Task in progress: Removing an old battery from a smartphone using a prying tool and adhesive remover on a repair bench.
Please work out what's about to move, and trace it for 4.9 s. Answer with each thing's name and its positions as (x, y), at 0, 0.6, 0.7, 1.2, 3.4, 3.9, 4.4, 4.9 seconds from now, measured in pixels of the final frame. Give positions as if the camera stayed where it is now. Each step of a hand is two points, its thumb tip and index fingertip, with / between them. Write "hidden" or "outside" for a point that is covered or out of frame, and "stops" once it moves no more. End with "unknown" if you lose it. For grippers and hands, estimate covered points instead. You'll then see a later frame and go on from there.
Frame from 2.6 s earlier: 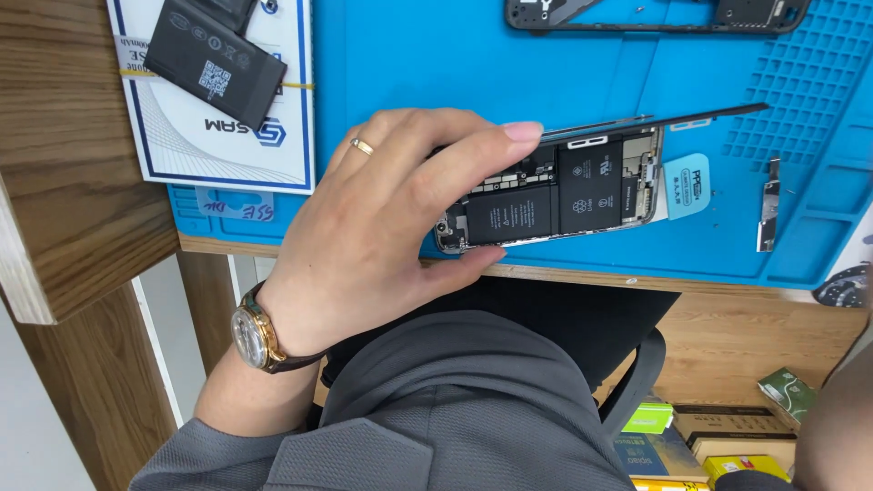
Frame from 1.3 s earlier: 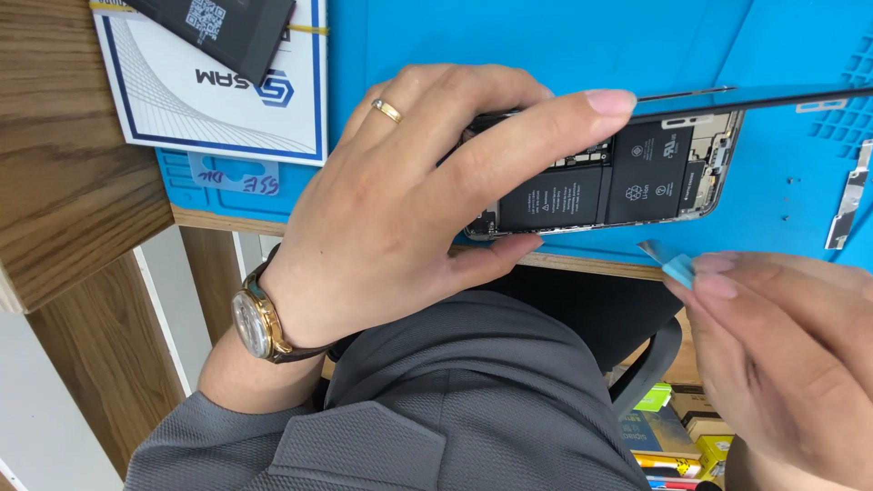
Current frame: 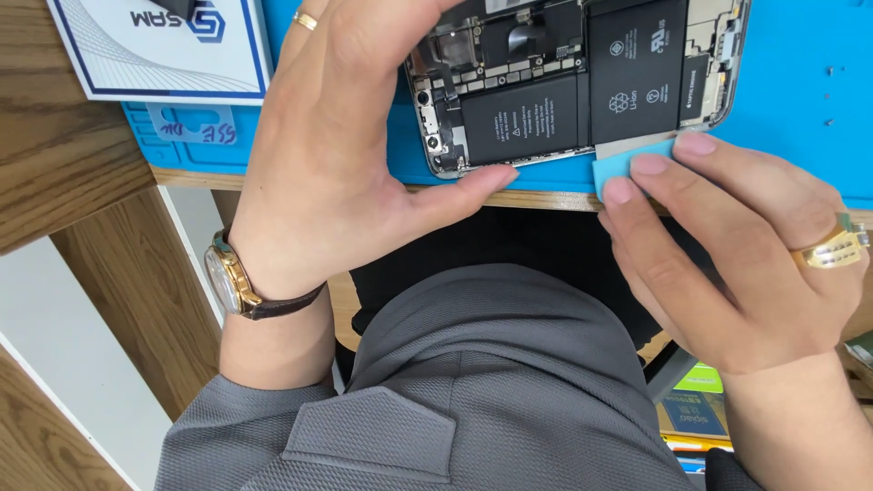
black smartphone: (576, 79) (584, 83) (576, 83) (556, 79) (511, 95) (402, 83) (382, 77) (407, 53)
light blue prying tool with metal blade: (632, 164) (633, 168) (633, 169) (611, 175) hidden hidden hidden hidden
left hand: (515, 149)/outside (519, 156)/outside (517, 157)/outside (497, 166)/(466, 0) (431, 111)/(501, 7) (351, 91)/outside (341, 72)/outside (362, 67)/outside
right hand: (611, 210)/(610, 183) (601, 207)/(611, 186) (604, 208)/(609, 182) (612, 196)/(598, 190) outside (438, 193)/(416, 172) (485, 196)/(456, 181) (515, 166)/(498, 169)

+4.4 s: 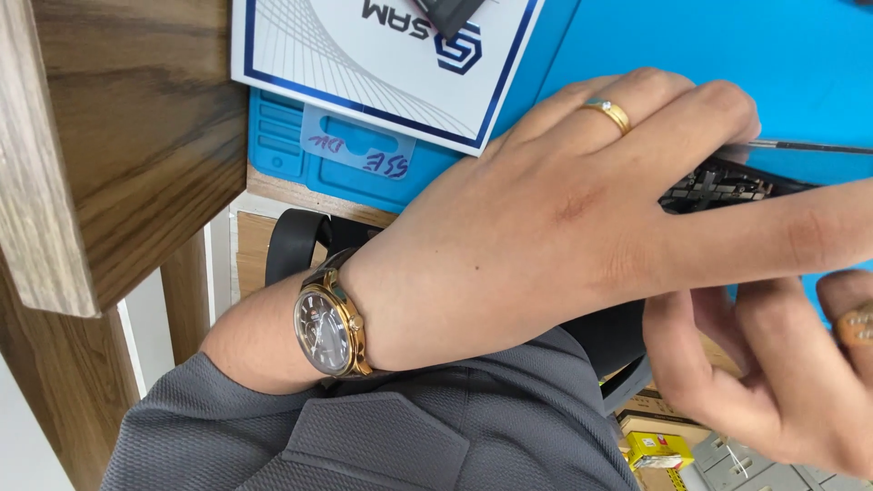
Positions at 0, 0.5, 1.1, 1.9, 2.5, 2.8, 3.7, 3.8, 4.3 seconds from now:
black smartphone: (750, 184) (798, 173) (818, 167) (830, 165) (832, 168) (827, 166) (815, 168) (818, 168) (824, 174)
left hand: (623, 136)/(867, 90) (661, 143)/outside (678, 135)/outside (718, 141)/outside (740, 157)/outside (752, 142)/outside (760, 181)/outside (757, 176)/outside (775, 183)/outside
right hand: (689, 285)/(668, 266) (743, 270)/(710, 264) (754, 282)/(729, 258) (776, 250)/(759, 244) (724, 258)/(775, 269) (727, 257)/(784, 305) (769, 248)/(788, 294) (769, 247)/(787, 293) (787, 349)/(780, 279)

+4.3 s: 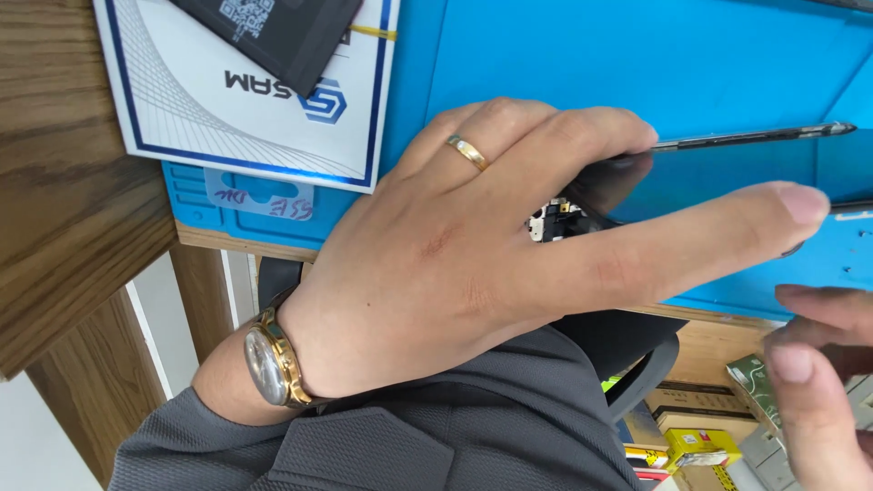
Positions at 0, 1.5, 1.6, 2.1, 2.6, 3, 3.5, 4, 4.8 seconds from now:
black smartphone: (675, 198) (768, 277) (798, 283) (807, 267) (850, 283) (838, 281) (824, 288) (791, 289) (714, 269)
black L-shaped Li-ion battery: hidden hidden (681, 234) (691, 260) (707, 265) (709, 262) (709, 270) (715, 261) (707, 259)
left hand: (644, 206)/(748, 218) (654, 371)/(689, 116) (678, 384)/(725, 115) (702, 354)/(781, 162) (769, 388)/(802, 171) (765, 372)/(805, 168) (743, 372)/(809, 181) (707, 361)/(809, 170) (585, 303)/(780, 174)

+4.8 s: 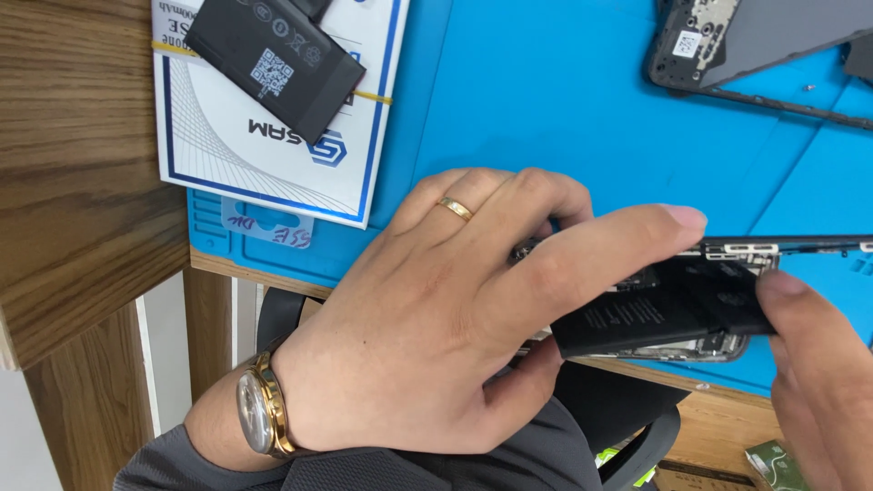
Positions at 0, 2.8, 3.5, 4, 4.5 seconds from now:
black smartphone: (634, 293) (773, 308) (769, 283) (699, 213) (721, 213)
left hand: (541, 322)/(668, 218) (637, 347)/(695, 274) (619, 317)/(682, 255) (574, 282)/(651, 238) (592, 265)/(649, 242)

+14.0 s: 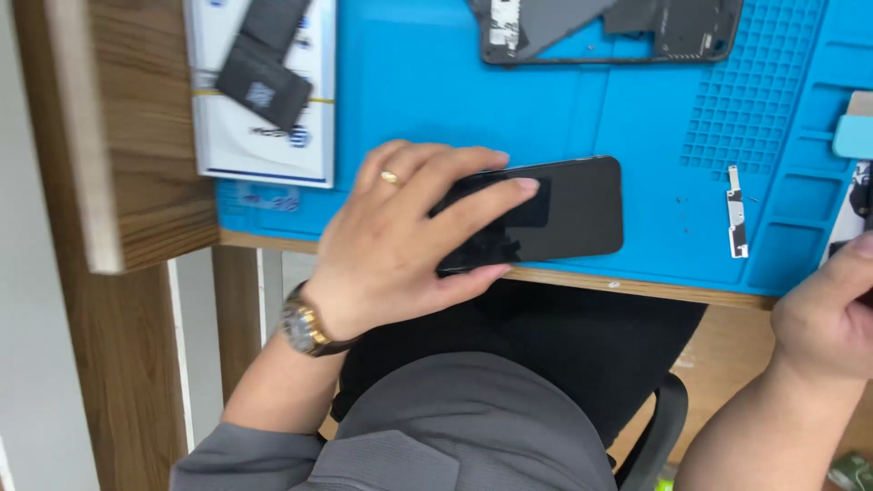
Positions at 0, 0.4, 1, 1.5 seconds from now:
black L-shaped battery with QR code and pink backing: (262, 65) (216, 87) outside outside
left hand: (508, 262)/(524, 187) (285, 183)/(154, 76) outside outside

